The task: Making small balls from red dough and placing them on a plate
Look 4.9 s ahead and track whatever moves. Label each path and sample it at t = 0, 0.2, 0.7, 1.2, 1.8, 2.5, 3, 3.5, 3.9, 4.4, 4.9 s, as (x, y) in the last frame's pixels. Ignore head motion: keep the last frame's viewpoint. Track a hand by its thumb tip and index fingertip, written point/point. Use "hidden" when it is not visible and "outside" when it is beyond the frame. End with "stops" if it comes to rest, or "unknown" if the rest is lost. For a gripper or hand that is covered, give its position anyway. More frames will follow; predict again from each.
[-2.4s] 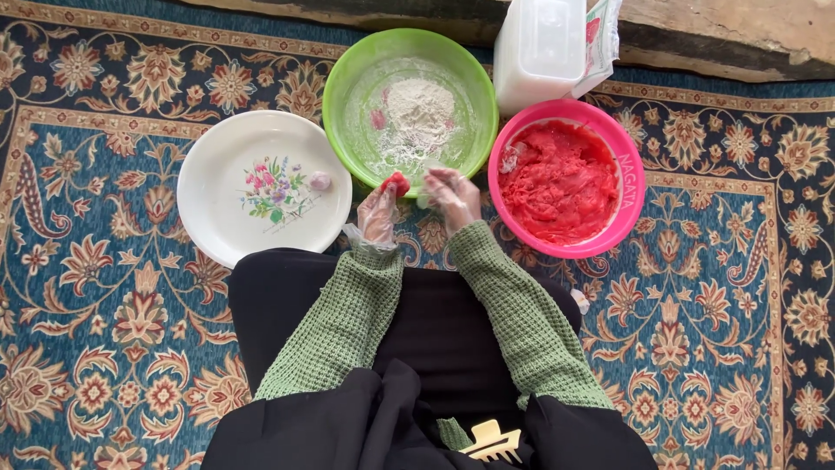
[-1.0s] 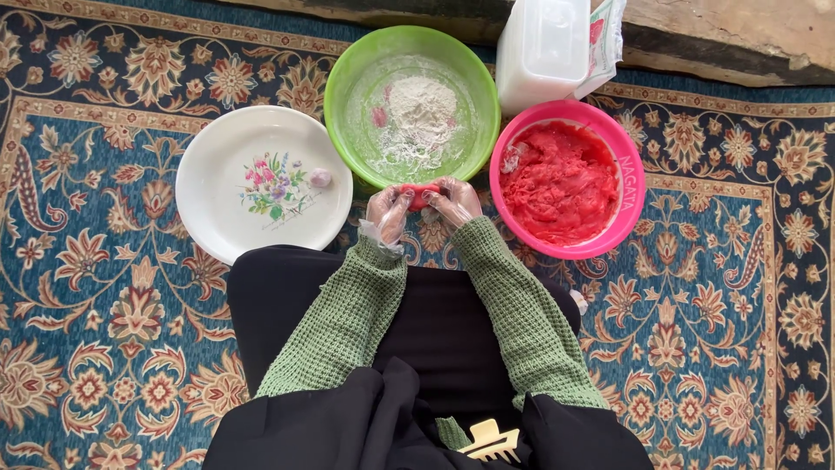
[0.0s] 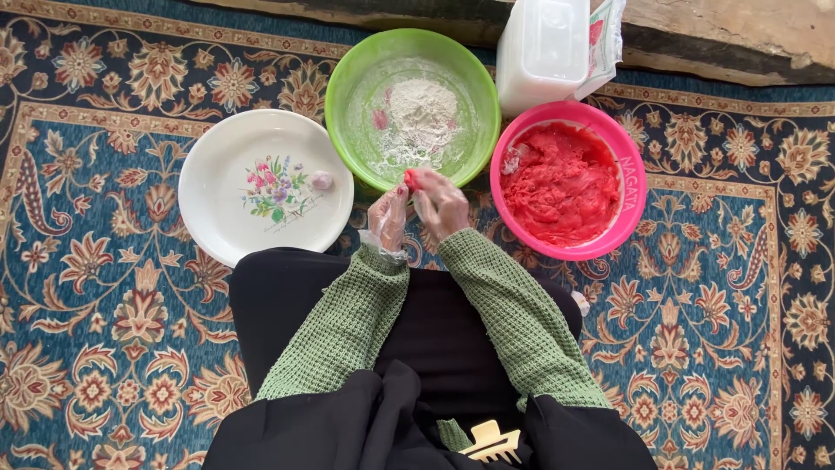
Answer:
left hand: (407, 183)/(412, 181) (402, 184)/(396, 177) (411, 187)/(405, 187) (426, 193)/(419, 179) (410, 186)/(407, 189) (413, 188)/(408, 178) (411, 185)/(408, 184) (412, 186)/(408, 187) (421, 192)/(414, 184) (408, 186)/(405, 186) (420, 186)/(408, 177)
right hand: (413, 189)/(408, 177) (411, 200)/(398, 189) (408, 191)/(413, 174) (425, 191)/(425, 178) (435, 183)/(435, 178) (411, 192)/(409, 188) (407, 196)/(416, 168) (422, 188)/(421, 183) (412, 199)/(413, 186) (416, 202)/(417, 188) (407, 206)/(414, 183)

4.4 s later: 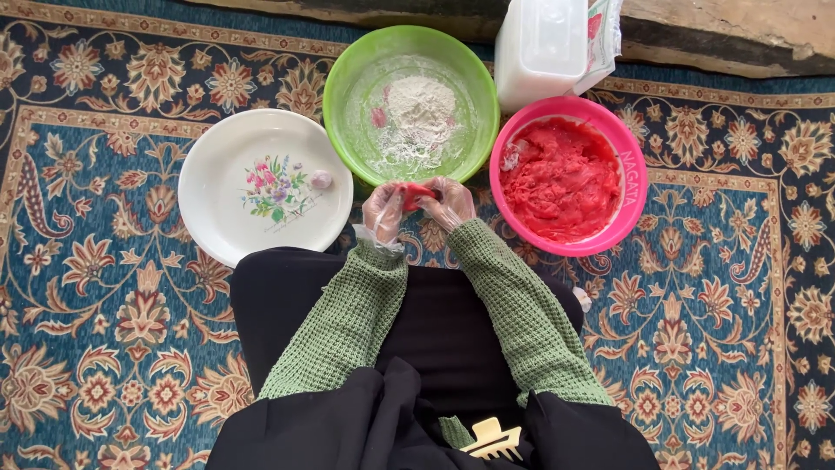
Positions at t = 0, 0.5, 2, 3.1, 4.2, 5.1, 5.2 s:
right hand: (415, 200)/(415, 186) (405, 205)/(412, 182) (423, 189)/(425, 184) (420, 180)/(424, 161) (420, 183)/(419, 168) (392, 199)/(403, 178) (396, 194)/(404, 179)

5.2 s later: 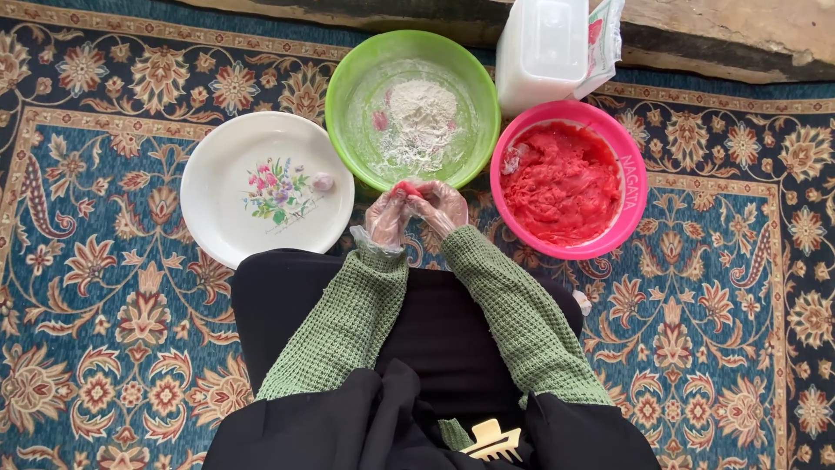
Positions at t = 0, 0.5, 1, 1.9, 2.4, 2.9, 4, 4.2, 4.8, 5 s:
small piece of red dough: (406, 189) (416, 191) (431, 179) (413, 189) (418, 195) (418, 191) (422, 189) (423, 188) (411, 190) (418, 198)
left hand: (402, 189)/(402, 185) (409, 187)/(407, 183) (443, 219)/(428, 176) (409, 190)/(404, 183) (413, 195)/(413, 192) (404, 189)/(404, 191) (407, 190)/(404, 189) (411, 189)/(409, 187) (407, 186)/(408, 189) (415, 191)/(417, 193)
right hand: (400, 197)/(408, 183) (417, 194)/(422, 186) (416, 168)/(422, 175) (431, 171)/(422, 184) (416, 191)/(418, 178) (432, 183)/(431, 172) (421, 188)/(426, 177) (427, 185)/(434, 174) (406, 199)/(405, 165) (415, 198)/(411, 174)

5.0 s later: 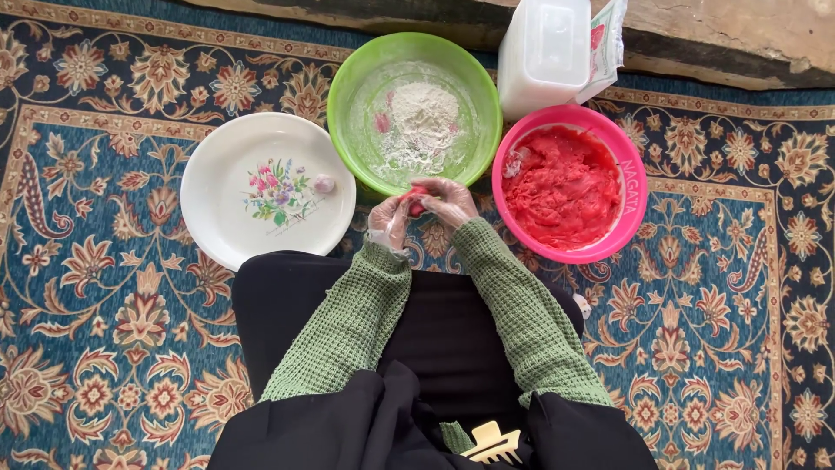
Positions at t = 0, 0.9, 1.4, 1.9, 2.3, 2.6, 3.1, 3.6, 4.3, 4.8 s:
small piece of red dough: (416, 201) (396, 194) (412, 204) (440, 173) (438, 173) (440, 168) (428, 167) (424, 181) (433, 171) (439, 164)
left hand: (414, 194)/(416, 197) (406, 200)/(407, 188) (392, 191)/(409, 207) (409, 200)/(414, 202) (417, 202)/(414, 205) (405, 208)/(407, 202) (400, 203)/(400, 198) (418, 213)/(413, 202) (413, 210)/(412, 225) (415, 213)/(412, 229)
right hand: (413, 201)/(410, 178) (413, 204)/(394, 182) (407, 211)/(400, 190) (436, 168)/(436, 153) (431, 165)/(437, 159) (435, 162)/(437, 158) (445, 151)/(447, 137) (418, 183)/(415, 174) (433, 125)/(419, 118) (440, 150)/(442, 149)

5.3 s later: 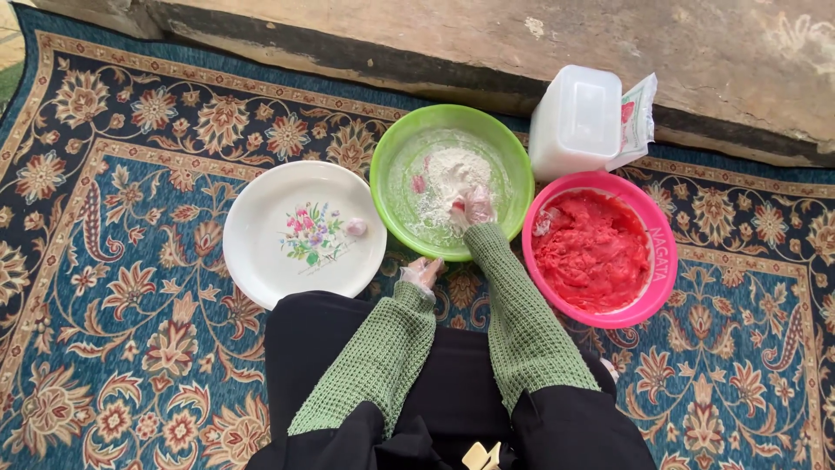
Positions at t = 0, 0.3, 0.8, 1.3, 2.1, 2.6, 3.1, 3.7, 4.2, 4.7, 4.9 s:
small piece of red dough: (459, 206) (458, 209) (451, 210) (446, 211) (442, 217) (445, 215) (449, 212) (445, 208) (445, 211) hidden hidden
left hand: (442, 258)/(438, 266) (440, 255)/(436, 261) (439, 241)/(438, 253) (417, 228)/(415, 221) (418, 231)/(415, 226) (421, 235)/(420, 230) (432, 217)/(431, 201) (448, 216)/(441, 199) (444, 211)/(437, 200) (412, 197)/(430, 189) (395, 191)/(426, 181)
right hand: (451, 211)/(460, 203) (447, 211)/(446, 205) (454, 194)/(447, 193) (446, 224)/(452, 220) (442, 219)/(442, 203) (439, 219)/(437, 206) (448, 200)/(448, 195) (448, 207)/(451, 202) (446, 205)/(447, 202) (427, 227)/(418, 212) (417, 226)/(408, 206)

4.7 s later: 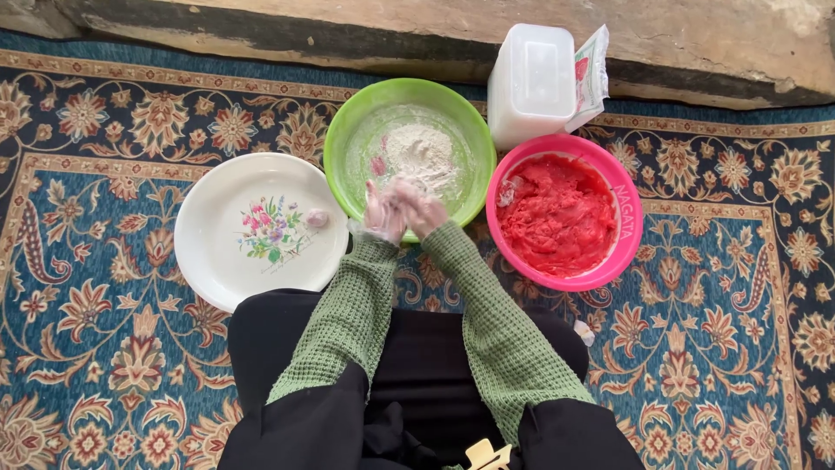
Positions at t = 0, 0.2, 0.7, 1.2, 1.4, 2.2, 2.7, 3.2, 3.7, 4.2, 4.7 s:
left hand: (376, 180)/(394, 170) (357, 176)/(389, 163) (359, 185)/(394, 177) (374, 182)/(392, 172) (392, 184)/(397, 174) (409, 189)/(402, 176) (402, 189)/(395, 182) (405, 195)/(399, 187) (391, 187)/(389, 188) (411, 191)/(401, 178) (410, 198)/(399, 179)
right hand: (394, 209)/(384, 195) (382, 209)/(372, 190) (385, 213)/(376, 197) (394, 212)/(392, 196) (414, 178)/(414, 170) (410, 181)/(411, 172) (425, 173)/(420, 170) (417, 183)/(417, 180) (402, 188)/(404, 185) (403, 188)/(408, 180) (415, 178)/(414, 176)

